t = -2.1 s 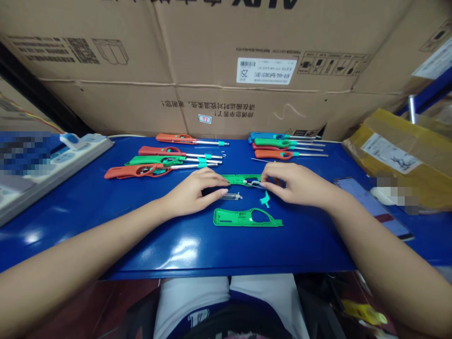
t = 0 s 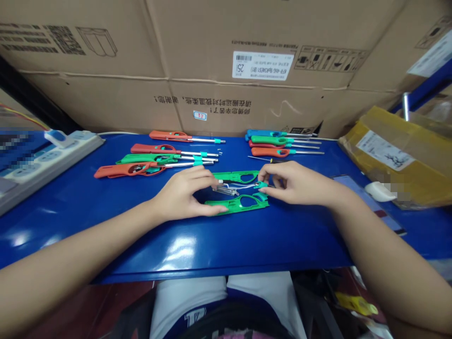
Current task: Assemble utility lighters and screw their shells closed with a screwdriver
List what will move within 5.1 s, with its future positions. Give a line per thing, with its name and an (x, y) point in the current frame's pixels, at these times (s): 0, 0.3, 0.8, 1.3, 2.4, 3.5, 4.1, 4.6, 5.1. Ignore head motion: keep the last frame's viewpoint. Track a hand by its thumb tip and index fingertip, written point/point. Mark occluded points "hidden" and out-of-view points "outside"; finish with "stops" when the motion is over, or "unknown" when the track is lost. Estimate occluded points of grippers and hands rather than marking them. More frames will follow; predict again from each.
green lighter shell half: (237, 204) (235, 206) (235, 206) (235, 206) (230, 199) (229, 199) (228, 199) (232, 198) (231, 200)
teal plastic trigger: (262, 187) (244, 192) (251, 191) (251, 191) (251, 191) (251, 191) (251, 191) hidden hidden
metal nozzle tube with igniter wires: (253, 186) (235, 191) (239, 187) (239, 184) (262, 207) (268, 200) (273, 200) (254, 202) (252, 203)
left hand: (226, 211)/(223, 190) (232, 200)/(230, 184) (222, 184)/(226, 183) (221, 183)/(221, 180) (223, 206)/(229, 195) (220, 207)/(227, 198) (220, 204)/(228, 194) (225, 211)/(224, 210) (224, 206)/(223, 205)
right hand: (262, 192)/(262, 187) (245, 196)/(241, 192) (250, 195)/(248, 191) (256, 193)/(247, 180) (266, 211)/(267, 212) (272, 203)/(277, 205) (271, 206)/(268, 201) (251, 206)/(249, 206) (257, 204)/(252, 206)

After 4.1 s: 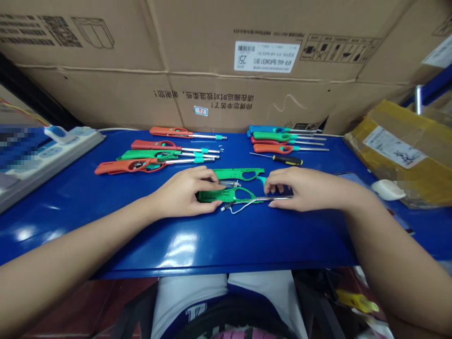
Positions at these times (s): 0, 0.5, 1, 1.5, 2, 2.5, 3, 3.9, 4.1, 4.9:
teal plastic trigger: (263, 180) hidden hidden hidden (265, 181) (259, 187) (259, 181) (259, 186) (260, 187) (241, 197)
metal nozzle tube with igniter wires: (275, 198) (256, 199) (253, 201) (260, 200) (271, 197) (271, 196) (272, 198) (275, 201) (275, 201) (253, 205)
left hand: (220, 201)/(229, 191) (226, 208)/(225, 207) (225, 203)/(223, 202) (225, 202)/(225, 199) (223, 206)/(224, 203) (224, 203)/(224, 202) (224, 202)/(226, 201) (225, 203)/(226, 202) (225, 203)/(227, 202) (223, 202)/(222, 202)
right hand: (273, 203)/(270, 199) (252, 204)/(251, 203) (259, 202)/(253, 203) (261, 206)/(249, 209) (269, 188)/(270, 181) (269, 179)/(262, 181) (257, 180)/(256, 178) (262, 176)/(259, 179) (269, 181)/(262, 181) (255, 202)/(256, 210)

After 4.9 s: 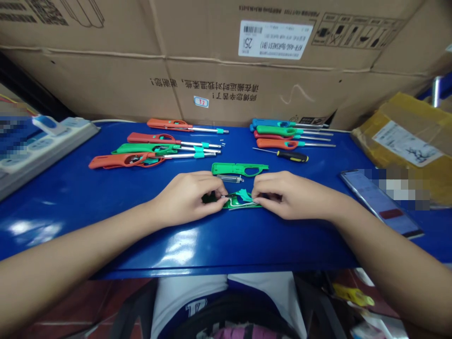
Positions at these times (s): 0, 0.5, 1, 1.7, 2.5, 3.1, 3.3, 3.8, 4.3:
teal plastic trigger: (244, 195) (244, 197) (242, 202) (239, 203) stops
left hand: (225, 200)/(223, 200) (226, 203)/(226, 201) (228, 205)/(226, 204) (225, 203)/(225, 204) (221, 204)/(222, 205) (226, 203)/(227, 204) (224, 207)/(231, 204) (223, 205)/(232, 205) (222, 211)/(232, 207)
right hand: (258, 200)/(260, 208) (258, 201)/(258, 208) (253, 205)/(253, 211) (253, 206)/(256, 214) (251, 208)/(253, 214) (252, 208)/(252, 215) (253, 209)/(255, 215) (252, 209)/(253, 213) (253, 210)/(255, 216)

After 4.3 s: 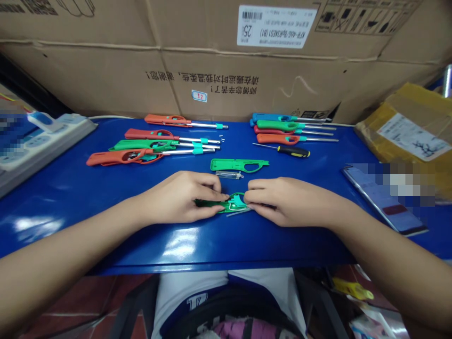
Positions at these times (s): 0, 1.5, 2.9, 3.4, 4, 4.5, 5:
left hand: (221, 208)/(231, 203) (221, 206)/(232, 198) (221, 203)/(240, 194) stops
right hand: (252, 207)/(255, 212) (247, 198)/(241, 193) (249, 201)/(247, 198) (250, 194)/(248, 199) (246, 200)/(242, 199) (254, 199)/(252, 202) (258, 197)/(251, 199)

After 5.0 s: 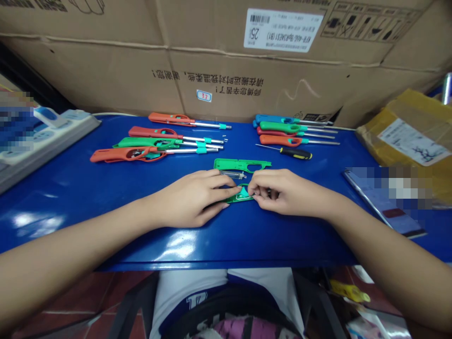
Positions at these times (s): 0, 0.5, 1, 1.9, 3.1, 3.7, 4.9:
clear fuel tank: (233, 174) (233, 174) (233, 174) (233, 174) (228, 185) (228, 187) (233, 184)
metal nozzle tube with igniter wires: (263, 193) (262, 193) (266, 191) (266, 191) (271, 187) (272, 188) (275, 186)
left hand: (227, 204)/(244, 193) (227, 204)/(246, 195) (226, 204)/(244, 198) (224, 201)/(234, 197) (230, 189)/(232, 184) (231, 190)/(228, 187) (233, 185)/(237, 192)
right hand: (260, 197)/(254, 199) (263, 195)/(257, 197) (266, 194)/(261, 194) (261, 191)/(258, 192) (256, 195)/(260, 193) (257, 195)/(261, 194) (253, 191)/(250, 190)

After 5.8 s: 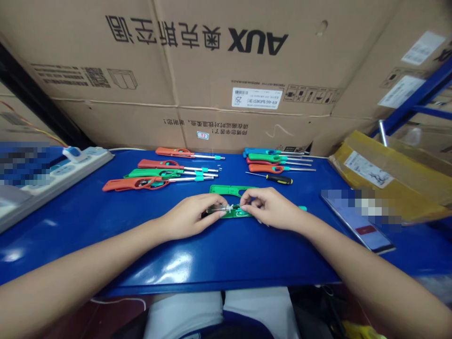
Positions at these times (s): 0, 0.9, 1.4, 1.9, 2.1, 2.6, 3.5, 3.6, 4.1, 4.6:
right hand: (242, 208)/(243, 210) (240, 213)/(240, 215) (240, 213)/(240, 216) (240, 214)/(240, 217) (240, 213)/(240, 217) (239, 213)/(239, 216) (236, 211)/(236, 214) stops

